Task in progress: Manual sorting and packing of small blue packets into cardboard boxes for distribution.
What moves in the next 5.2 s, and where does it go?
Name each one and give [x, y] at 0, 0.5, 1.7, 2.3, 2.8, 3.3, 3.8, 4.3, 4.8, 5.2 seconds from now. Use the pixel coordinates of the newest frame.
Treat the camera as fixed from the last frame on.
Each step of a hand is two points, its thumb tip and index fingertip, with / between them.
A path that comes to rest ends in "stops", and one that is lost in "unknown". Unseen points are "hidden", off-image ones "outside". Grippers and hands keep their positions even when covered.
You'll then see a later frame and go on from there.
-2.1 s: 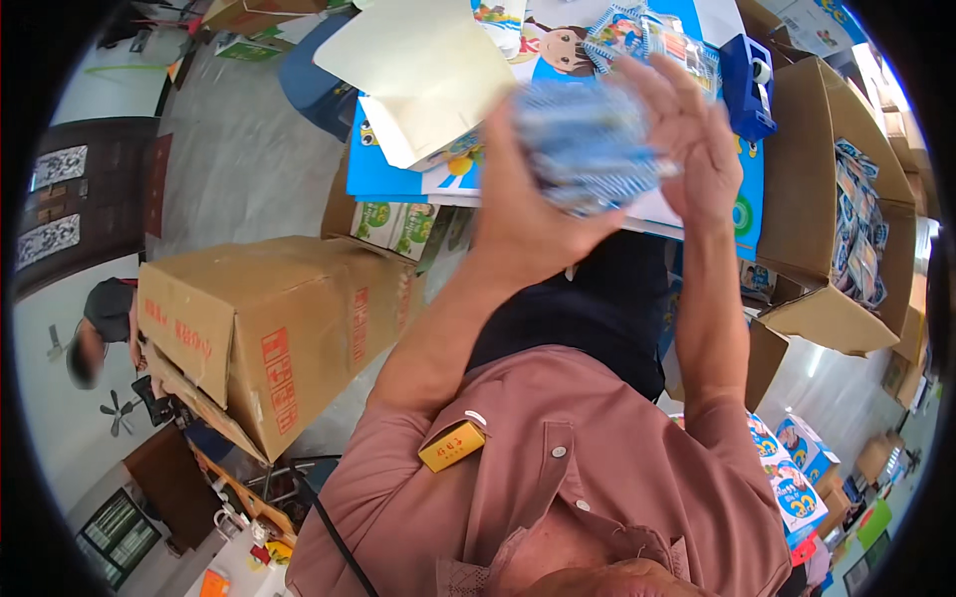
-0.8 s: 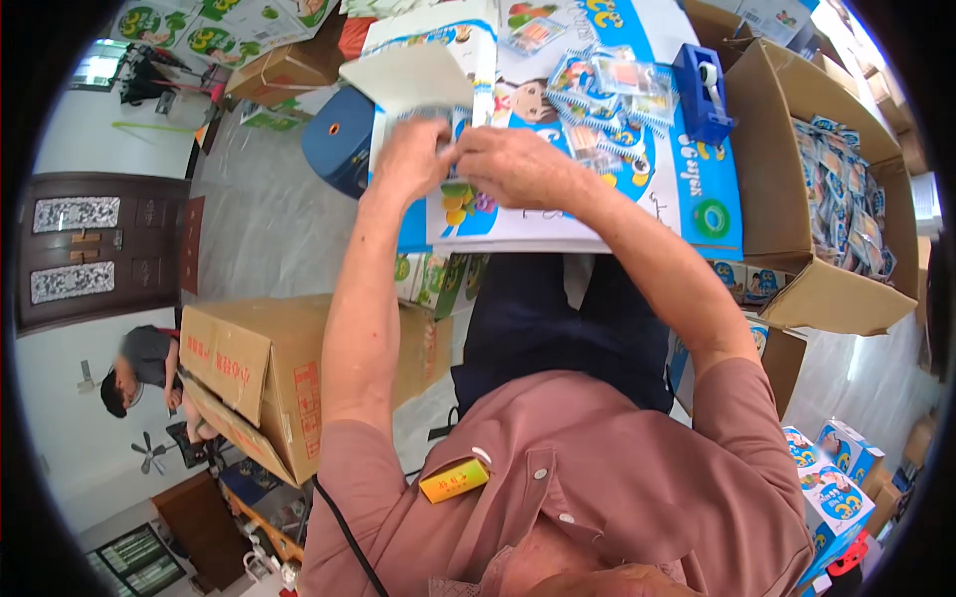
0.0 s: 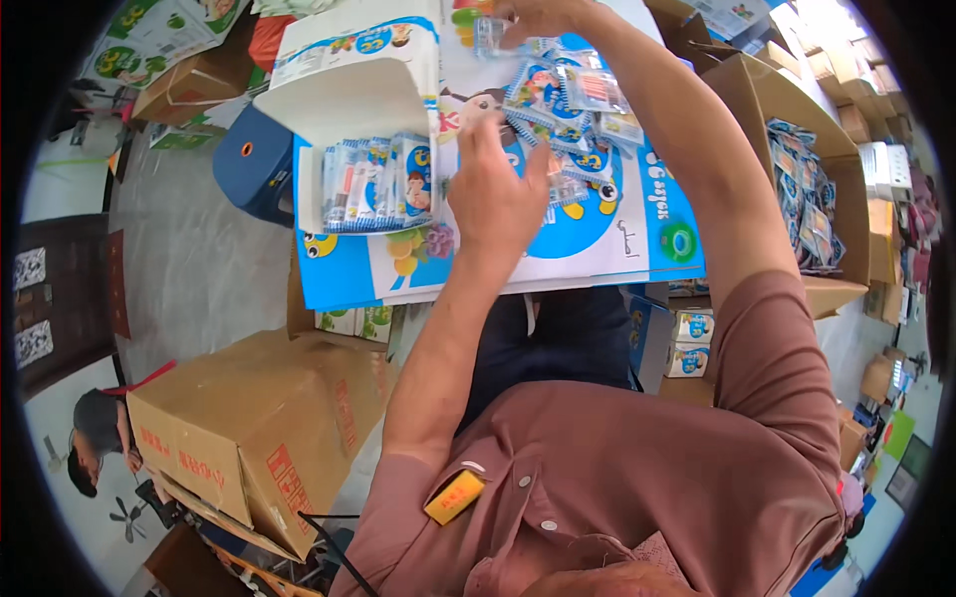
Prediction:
stack of blue packets: hidden [532, 91] [533, 81] [550, 162] [562, 202] [531, 216] [534, 214] [544, 203] [520, 210] [535, 214]
small blue packet: [500, 37] [588, 88] hidden hidden hidden hidden hidden hidden hidden hidden
small blue packet: hidden hidden hidden hidden hidden hidden hidden [614, 118] [614, 118] [612, 90]
left hand: [544, 147]/[503, 124] [555, 99]/[511, 78] [531, 102]/[511, 67] [526, 155]/[542, 136] [562, 237]/[544, 187] [556, 232]/[528, 192] [548, 231]/[527, 206] [563, 235]/[534, 166] [542, 231]/[516, 189] [551, 232]/[530, 196]
right hand: [505, 42]/[487, 21] [598, 109]/[586, 68] [555, 102]/[550, 49] [598, 162]/[601, 114] [570, 207]/[579, 154] [573, 201]/[565, 151] [620, 122]/[641, 103] [584, 200]/[566, 174] [600, 172]/[567, 149] [614, 107]/[628, 91]

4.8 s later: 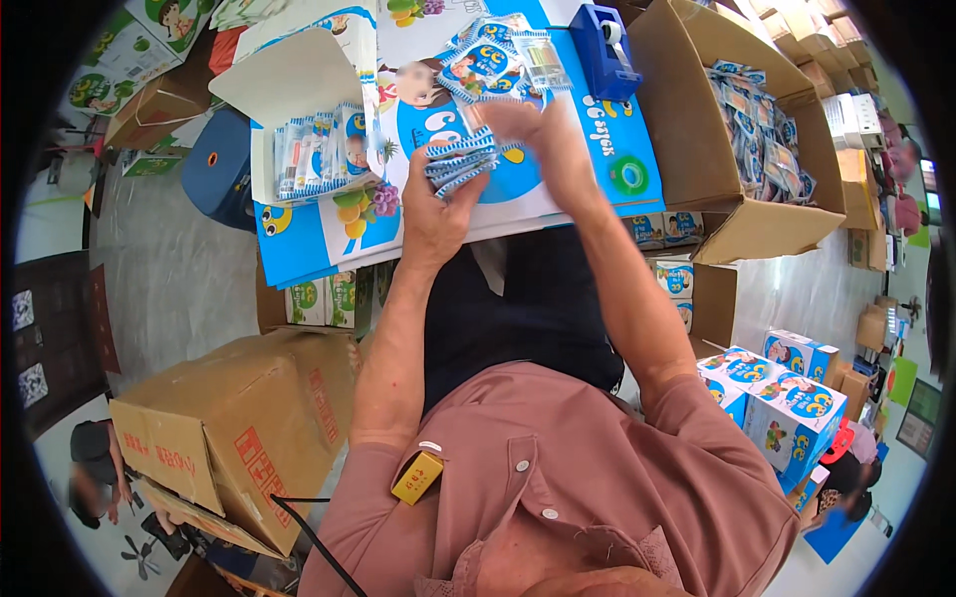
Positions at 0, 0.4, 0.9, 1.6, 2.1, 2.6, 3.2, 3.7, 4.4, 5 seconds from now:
stack of blue packets: [460, 161] [475, 162] [478, 160] [474, 161] [475, 167] [485, 172] [486, 169] [455, 169] [474, 170] [487, 172]
small blue packet: [541, 61] [545, 48] [477, 76] [510, 81] [501, 107] hidden hidden hidden hidden hidden
small blue packet: hidden hidden hidden hidden [483, 66] [483, 66] [492, 46] [470, 109] hidden hidden
small blue packet: hidden hidden hidden hidden hidden hidden hidden [505, 31] [505, 31] [519, 18]
left hand: [485, 178]/[454, 142] [493, 178]/[468, 146] [493, 179]/[471, 151] [493, 179]/[471, 152] [493, 186]/[457, 136] [507, 195]/[463, 149] [510, 192]/[470, 148] [500, 192]/[440, 122] [502, 188]/[451, 138] [510, 193]/[475, 148]
right hand: [528, 106]/[498, 97] [550, 63]/[562, 48] [502, 77]/[465, 55] [526, 78]/[488, 63] [488, 125]/[480, 99] [518, 42]/[495, 38] [490, 59]/[513, 59] [477, 120]/[465, 105] [483, 60]/[514, 53] [510, 40]/[541, 33]

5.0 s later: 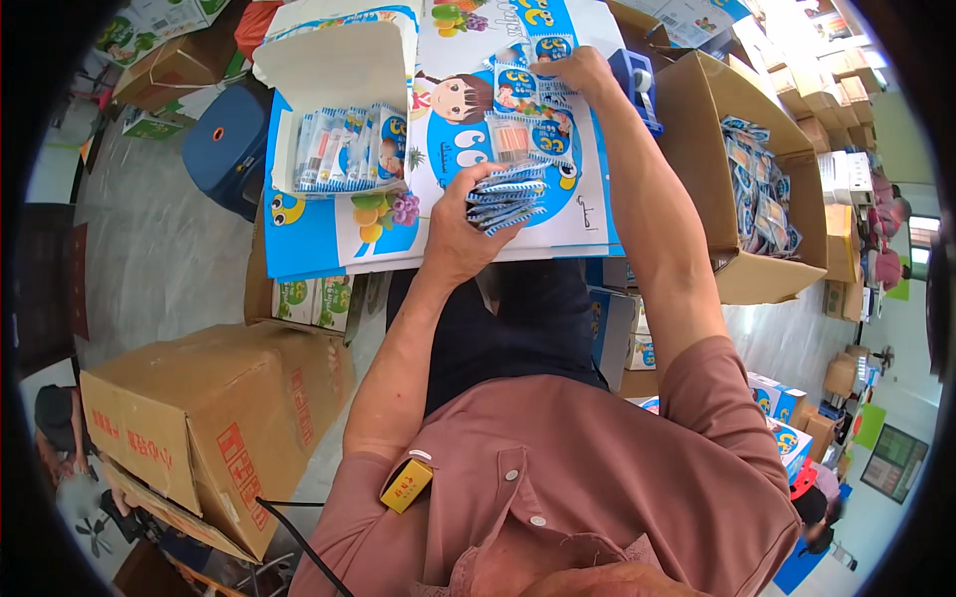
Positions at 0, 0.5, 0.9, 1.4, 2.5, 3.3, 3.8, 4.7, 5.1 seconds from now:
stack of blue packets: [506, 199] [506, 198] [510, 194] [502, 195] [503, 197] [501, 189] [484, 186] [510, 207] [516, 202]
small blue packet: [553, 51] [558, 59] [570, 56] [515, 80] [538, 141] hidden hidden hidden hidden
small blue packet: hidden hidden hidden hidden hidden [573, 141] [573, 141] [595, 130] hidden
left hand: [525, 222]/[499, 173] [523, 221]/[498, 171] [526, 219]/[499, 170] [522, 220]/[495, 170] [520, 227]/[496, 173] [532, 237]/[477, 143] [521, 226]/[469, 157] [528, 247]/[493, 172] [536, 241]/[480, 145]
right hand: [538, 70]/[566, 68] [537, 73]/[572, 72] [551, 73]/[569, 78] [530, 97]/[504, 58] [529, 158]/[518, 126] [544, 135]/[492, 114] [587, 144]/[575, 107] [593, 148]/[593, 138] [529, 144]/[505, 156]

